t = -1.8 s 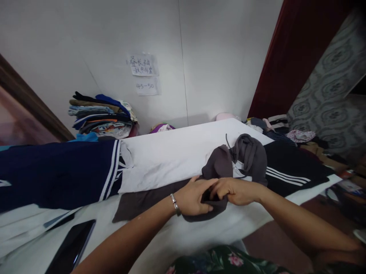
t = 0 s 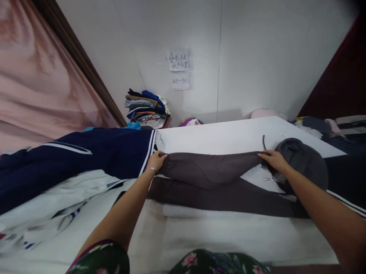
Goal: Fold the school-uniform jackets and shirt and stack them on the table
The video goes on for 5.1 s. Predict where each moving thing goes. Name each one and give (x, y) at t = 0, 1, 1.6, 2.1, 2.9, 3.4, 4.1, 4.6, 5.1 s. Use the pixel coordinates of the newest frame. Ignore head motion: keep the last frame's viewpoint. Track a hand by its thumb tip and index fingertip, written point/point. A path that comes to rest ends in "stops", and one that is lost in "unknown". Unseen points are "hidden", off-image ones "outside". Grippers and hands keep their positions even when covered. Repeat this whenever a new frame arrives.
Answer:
grey and white hooded jacket: (220, 181) (224, 181) (214, 183) (204, 184) (202, 183) (202, 180) (204, 182) (205, 185) (197, 183)
left hand: (166, 156)/(165, 156) (162, 169)/(159, 166) (157, 166)/(152, 165) unknown
right hand: (258, 155)/(258, 156) (237, 168)/(235, 161) (232, 167)/(231, 161) (240, 170)/(235, 164) (262, 160)/(257, 159) (296, 154)/(300, 150) (333, 164)/(341, 163) (338, 159)/(347, 155) (228, 186)/(219, 173)

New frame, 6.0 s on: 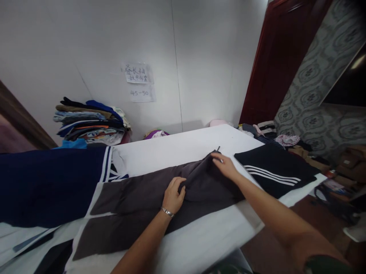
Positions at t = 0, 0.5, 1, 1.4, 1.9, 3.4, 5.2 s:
grey and white hooded jacket: (169, 196) (164, 201) (163, 203) (164, 202) (169, 199) (166, 200) (198, 190)
left hand: (182, 187)/(187, 181) (215, 221)/(223, 216) (215, 219)/(223, 216) (191, 190)/(197, 183) (174, 184)/(173, 173) (167, 187)/(173, 177) (187, 191)/(186, 184)
right hand: (213, 161)/(209, 157) (209, 148)/(208, 145) unknown

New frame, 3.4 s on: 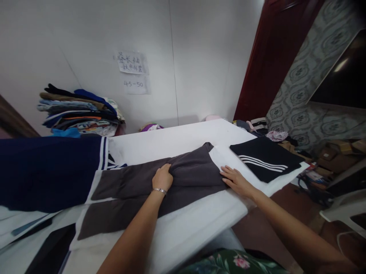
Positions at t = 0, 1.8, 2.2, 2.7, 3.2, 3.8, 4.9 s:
grey and white hooded jacket: (166, 186) (196, 177) (195, 178) (190, 179) (190, 181) (186, 181) (185, 183)
left hand: (166, 174)/(172, 165) (186, 177)/(184, 171) (134, 185)/(123, 188) (137, 186)/(131, 186) (178, 175)/(175, 167) (193, 180)/(192, 170) (193, 179)/(192, 170)
right hand: (223, 178)/(218, 171) (231, 159)/(230, 153) (196, 171)/(192, 161) (191, 179)/(187, 168) (191, 179)/(187, 165) (223, 149)/(215, 143) (218, 148)/(217, 149)

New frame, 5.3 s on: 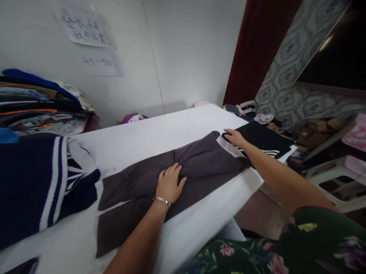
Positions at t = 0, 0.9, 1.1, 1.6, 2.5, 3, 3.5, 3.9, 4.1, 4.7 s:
grey and white hooded jacket: (174, 179) (175, 179) (175, 176) (175, 176) (182, 177) (183, 183) (185, 183) (182, 181) (183, 182) (182, 186)
left hand: (184, 178)/(183, 167) (183, 177)/(182, 167) (183, 177)/(182, 166) (183, 177)/(183, 167) (167, 179)/(163, 171) (140, 235)/(140, 228) (120, 240)/(130, 222) (115, 250)/(122, 229) (113, 247)/(92, 234) (84, 244)/(89, 232)
right hand: (225, 136)/(223, 131) (249, 161)/(247, 160) (246, 165)/(244, 164) (242, 163)/(241, 165) (206, 166)/(202, 156) (210, 171)/(206, 164) (207, 201)/(199, 194) (215, 192)/(208, 189) (215, 198)/(208, 192) (212, 194)/(205, 192)

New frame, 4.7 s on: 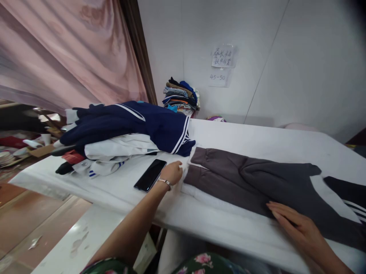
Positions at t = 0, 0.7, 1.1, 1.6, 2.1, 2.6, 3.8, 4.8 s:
grey and white hooded jacket: (247, 183) (242, 184) (239, 183) (238, 182) (237, 180) stops
left hand: (183, 168)/(184, 165) (201, 157)/(206, 156) (201, 157)/(206, 155) (201, 151)/(198, 150) (198, 150)/(196, 146) (195, 149)/(195, 144) (260, 169)/(256, 167) (259, 156)/(255, 163)
right hand: (276, 216)/(267, 207) (247, 159)/(244, 152) (247, 160)/(246, 160) (245, 160)/(246, 154) (246, 155)/(245, 154) (255, 159)/(254, 153) (298, 175)/(294, 163) (295, 170)/(292, 163)

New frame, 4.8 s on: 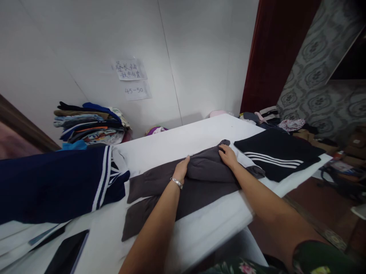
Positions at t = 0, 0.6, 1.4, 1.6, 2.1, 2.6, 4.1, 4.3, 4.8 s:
left hand: (192, 156)/(193, 163) (202, 157)/(204, 159) (199, 153)/(195, 145) (194, 158)/(192, 154) (205, 153)/(215, 156) (190, 151)/(195, 157) (197, 155)/(197, 159) (194, 157)/(192, 163) (209, 165)/(205, 158)
right hand: (220, 151)/(217, 146) (219, 149)/(217, 146) (226, 156)/(226, 152) (229, 152)/(230, 149) (206, 167)/(201, 155) (199, 185)/(194, 169) (218, 147)/(217, 144) (218, 147)/(220, 144) (220, 148)/(220, 143)

